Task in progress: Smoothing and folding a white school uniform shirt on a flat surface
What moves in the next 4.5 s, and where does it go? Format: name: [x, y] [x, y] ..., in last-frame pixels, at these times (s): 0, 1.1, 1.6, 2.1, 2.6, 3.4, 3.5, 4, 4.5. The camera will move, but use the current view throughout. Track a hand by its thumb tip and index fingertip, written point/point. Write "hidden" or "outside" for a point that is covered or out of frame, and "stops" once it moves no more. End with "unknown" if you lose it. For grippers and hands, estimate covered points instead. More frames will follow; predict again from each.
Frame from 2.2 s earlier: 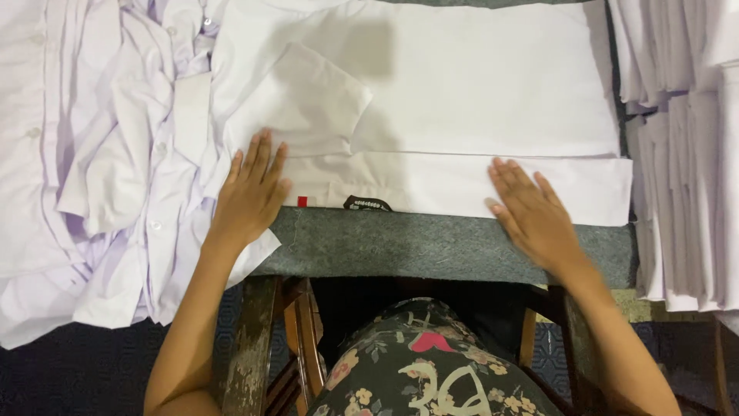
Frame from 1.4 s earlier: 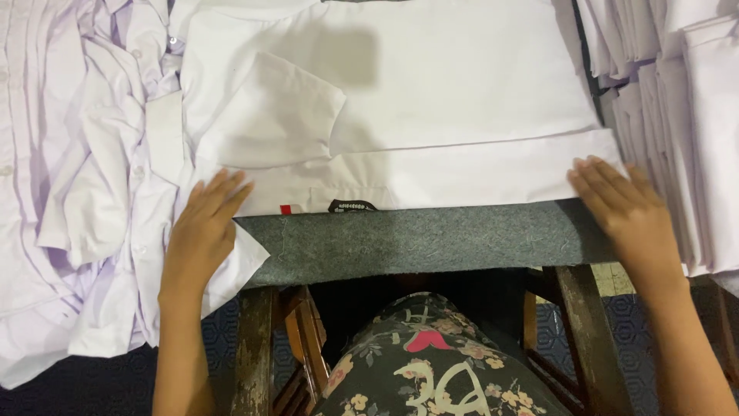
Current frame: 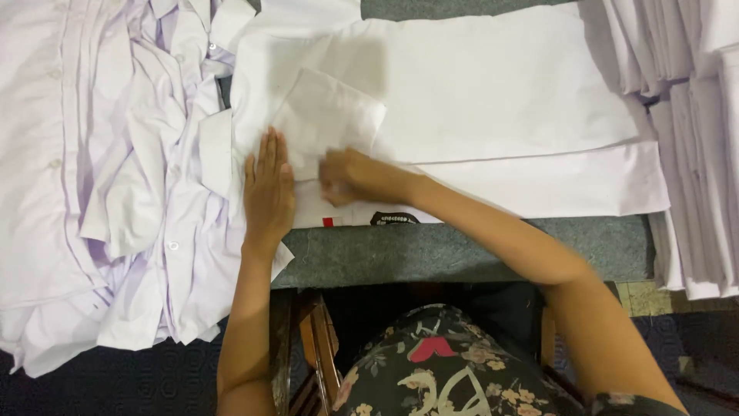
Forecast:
white short-sleeved school shirt: [433, 121] [426, 121] [428, 124] [425, 122] [425, 122] [432, 124] [428, 122] [429, 119] [417, 124]
left hand: [287, 167]/[280, 136] [300, 174]/[279, 139] [251, 166]/[265, 141] [221, 164]/[253, 147] [269, 182]/[258, 151] [323, 187]/[308, 149] [323, 186]/[308, 148] [322, 185]/[307, 147] [205, 195]/[220, 177]
right hand: [321, 196]/[332, 191] [294, 152]/[276, 123] [333, 96]/[358, 82] [334, 196]/[311, 184] [321, 224]/[308, 198] [421, 198]/[410, 165] [451, 190]/[440, 159] [562, 159]/[563, 118] [632, 146]/[620, 128]

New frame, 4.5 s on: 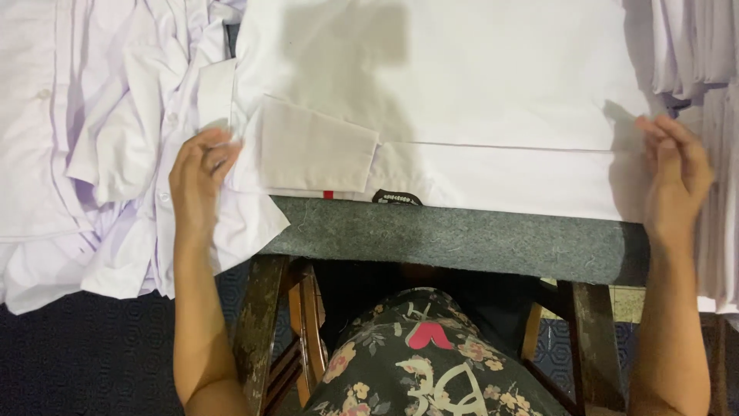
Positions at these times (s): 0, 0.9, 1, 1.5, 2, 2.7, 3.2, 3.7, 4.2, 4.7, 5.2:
white short-sleeved school shirt: [433, 98] [436, 118] [430, 125] [420, 130] [423, 126] [431, 127] [435, 127] [449, 129] [446, 124] [436, 125] [437, 123]
left hand: [202, 148]/[219, 132] [217, 170]/[189, 208] [216, 179]/[186, 217] [314, 183]/[303, 162] [580, 220]/[601, 205] [666, 165]/[650, 167] [673, 168]/[662, 161] [655, 205]/[654, 201] [623, 199]/[623, 203] [622, 200]/[622, 202] [630, 201]/[630, 200]
right hand: [656, 148]/[647, 127] [646, 238]/[617, 215] [638, 247]/[608, 226] [656, 217]/[658, 207] [673, 228]/[675, 238] [644, 220]/[650, 224] [651, 224]/[658, 203] [651, 229]/[653, 210] [659, 231]/[655, 214] [646, 219]/[643, 217] [650, 219]/[656, 212]

